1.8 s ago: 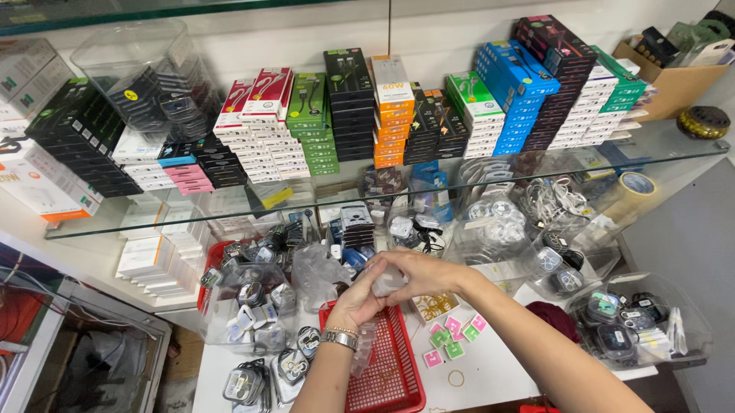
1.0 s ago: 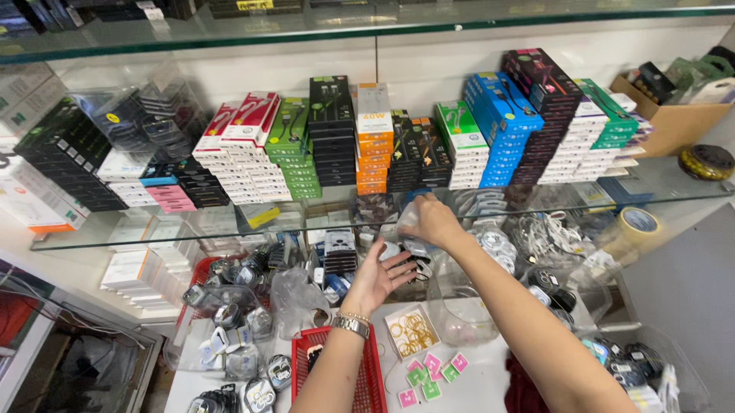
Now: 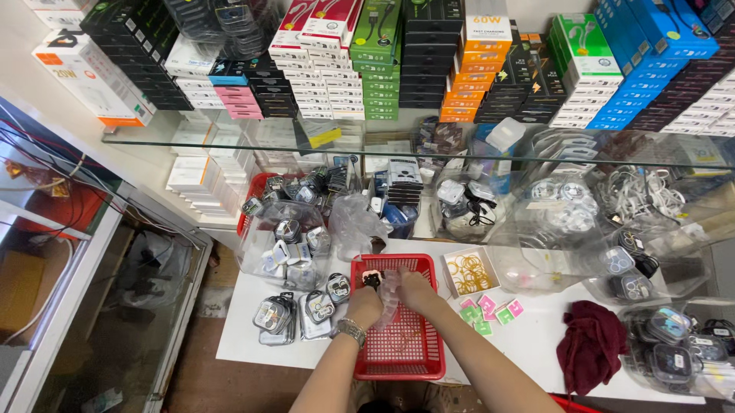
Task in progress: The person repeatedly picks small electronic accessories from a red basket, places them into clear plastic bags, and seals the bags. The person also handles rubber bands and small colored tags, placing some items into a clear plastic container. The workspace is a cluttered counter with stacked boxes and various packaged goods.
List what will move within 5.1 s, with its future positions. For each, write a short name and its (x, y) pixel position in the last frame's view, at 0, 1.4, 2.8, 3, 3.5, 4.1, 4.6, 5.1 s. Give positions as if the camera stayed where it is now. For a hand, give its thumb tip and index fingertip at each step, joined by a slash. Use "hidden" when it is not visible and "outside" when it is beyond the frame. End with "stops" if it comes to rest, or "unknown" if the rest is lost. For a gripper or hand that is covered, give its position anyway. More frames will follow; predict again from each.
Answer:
stack of clear plastic cases: (505, 134) (505, 134) (505, 134) (505, 134) (505, 134) (526, 137) (521, 136) (518, 139)
stack of clear plastic cases: (389, 293) (402, 269) (428, 265) (434, 248) (488, 180) (496, 129) (507, 135) (510, 131)
left hand: (375, 297)/(371, 297) (391, 264)/(394, 251) (412, 243)/(439, 240) (419, 233)/(439, 232) (481, 167)/(488, 166) (500, 128)/(480, 128) (501, 132)/(487, 134) (507, 132)/(487, 131)
right hand: (397, 287)/(399, 273) (410, 269)/(407, 264) (415, 287)/(416, 240) (433, 259)/(438, 214) (481, 194)/(492, 158) (521, 148)/(545, 128) (512, 147)/(538, 132) (531, 134)/(534, 138)

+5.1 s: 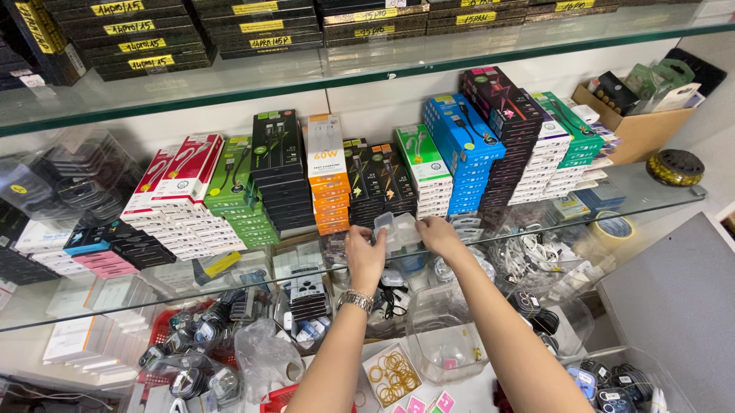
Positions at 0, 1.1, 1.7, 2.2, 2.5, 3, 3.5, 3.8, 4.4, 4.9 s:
small clear plastic case: outside outside outside (337, 398) (343, 408) (337, 377) (352, 372) (360, 372) (380, 360) (392, 311)
small clear plastic case: outside outside outside outside outside (309, 388) (325, 383) (335, 384) (359, 365) (374, 324)
left hand: (385, 231)/(369, 233) (370, 260)/(367, 246) (309, 404)/(311, 399) outside outside (315, 385)/(313, 360) (320, 371)/(322, 352) (331, 368)/(332, 354) (353, 356)/(355, 337) (362, 318)/(361, 308)
right hand: (413, 224)/(419, 224) (395, 258)/(394, 245) outside (339, 402)/(343, 388) (346, 408)/(348, 400) (341, 378)/(341, 371) (354, 371)/(352, 361) (362, 373)/(361, 366) (380, 365)/(381, 359) (390, 316)/(387, 290)

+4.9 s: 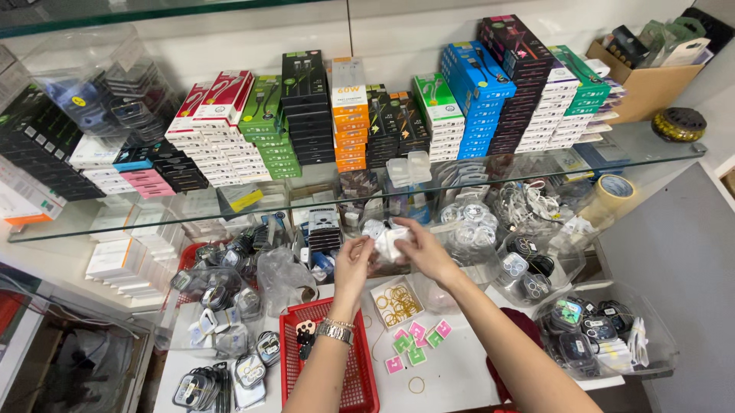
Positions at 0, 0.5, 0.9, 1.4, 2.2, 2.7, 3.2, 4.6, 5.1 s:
small clear plastic case: (400, 240) (415, 173) (418, 165) (417, 164) (417, 164) hidden hidden hidden hidden
small clear plastic case: (384, 245) (393, 171) (394, 165) (396, 168) (396, 168) hidden hidden hidden hidden
bunch of camera lens protectors: (305, 337) (305, 337) (305, 337) (305, 337) (305, 337) (304, 342) (309, 343) (307, 325) (285, 342)
left hand: (372, 244)/(372, 238) (389, 168)/(385, 175) (385, 168)/(382, 172) (369, 177)/(372, 180) (305, 302)/(306, 301) (297, 316)/(301, 313) (294, 321)/(298, 313) (290, 316)/(307, 321) (273, 329)/(289, 325)
right hand: (397, 244)/(396, 224) (426, 173)/(428, 165) (429, 174)/(437, 165) (417, 181)/(413, 167) (344, 329)/(340, 322) (347, 338)/(340, 322) (321, 331)/(323, 327) (306, 335)/(309, 320) (305, 360)/(302, 332)

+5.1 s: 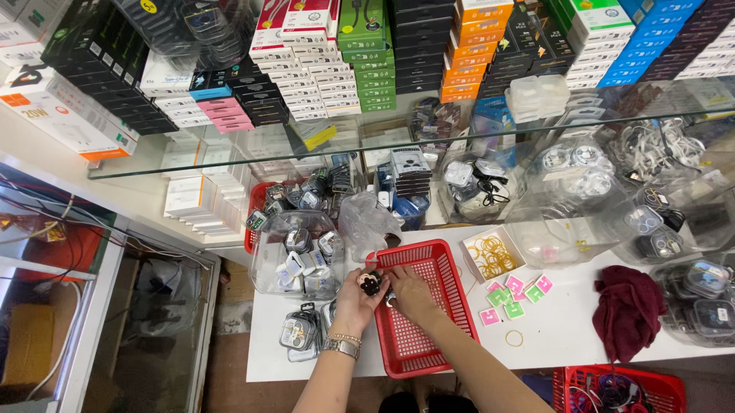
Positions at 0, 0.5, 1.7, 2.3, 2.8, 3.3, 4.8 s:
bunch of camera lens protectors: (370, 283) (371, 283) (368, 289) (400, 289) (404, 300) (420, 338) outside
red plastic basket: (424, 309) (424, 309) (424, 309) (424, 309) (424, 309) (424, 309) (407, 361)
left hand: (358, 270)/(374, 267) (363, 270)/(374, 266) (360, 274)/(371, 271) (384, 264)/(398, 271) (392, 284)/(397, 279) (404, 330)/(414, 317) outside
right hand: (392, 303)/(388, 275) (400, 302)/(398, 289) (395, 297)/(393, 284) (402, 277)/(399, 269) (437, 282)/(434, 270) (444, 293)/(443, 284) (468, 400)/(453, 354)

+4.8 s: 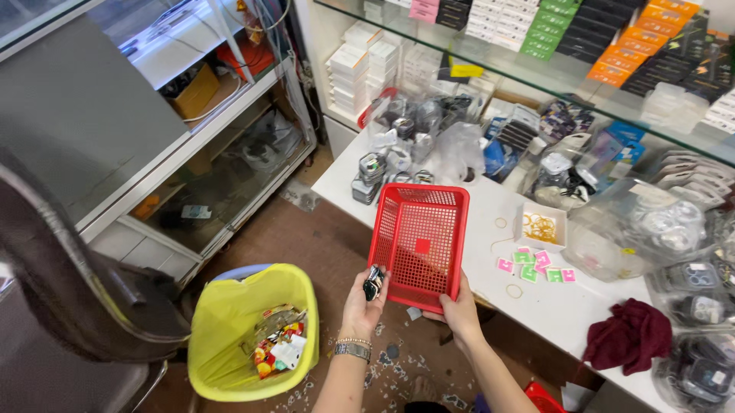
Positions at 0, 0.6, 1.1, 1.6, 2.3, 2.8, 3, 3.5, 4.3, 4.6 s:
bunch of camera lens protectors: (373, 283) (287, 335) (284, 343) (351, 293) (444, 236) (457, 227) (461, 229) (458, 215) (470, 209) (464, 206)
red plastic basket: (419, 245) (250, 297) (288, 317) (408, 235) (454, 239) stops
left hand: (368, 270)/(375, 268) (281, 323)/(288, 316) (285, 321)/(292, 315) (348, 279)/(362, 278) (447, 229)/(458, 224) (466, 225)/(472, 212) (471, 234)/(475, 199) (466, 206)/(469, 197) (473, 200)/(481, 199) (454, 184)/(475, 197)
right hand: (444, 297)/(455, 266) (298, 312)/(266, 280) (310, 318)/(282, 295) (430, 292)/(443, 267) (452, 226)/(454, 222) (497, 216)/(491, 212) (478, 217)/(477, 216) (498, 208)/(492, 204) (491, 211)/(496, 211) (483, 204)/(488, 196)

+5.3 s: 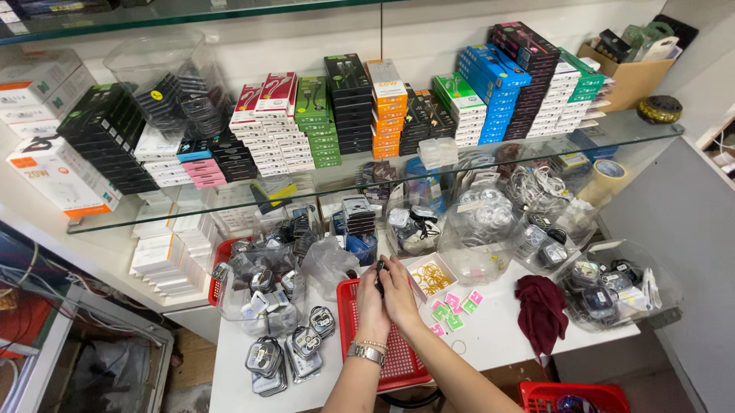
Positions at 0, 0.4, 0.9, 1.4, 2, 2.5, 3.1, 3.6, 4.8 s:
bunch of camera lens protectors: (380, 275) (389, 242) (383, 178) (374, 170) (379, 171) (380, 172) (382, 166) stops
left hand: (372, 271)/(377, 262) (388, 242)/(388, 231) (373, 174)/(373, 169) (383, 161)/(371, 155) (368, 166)/(360, 155) (385, 174)/(377, 163) (411, 236)/(413, 233) (457, 288)/(462, 288) (585, 278)/(567, 259)
right hand: (383, 272)/(380, 257) (397, 244)/(392, 225) (394, 168)/(390, 152) (398, 173)/(389, 157) (399, 172)/(394, 152) (396, 174)/(391, 158) (429, 219)/(425, 213) (479, 288)/(478, 282) (654, 274)/(656, 259)

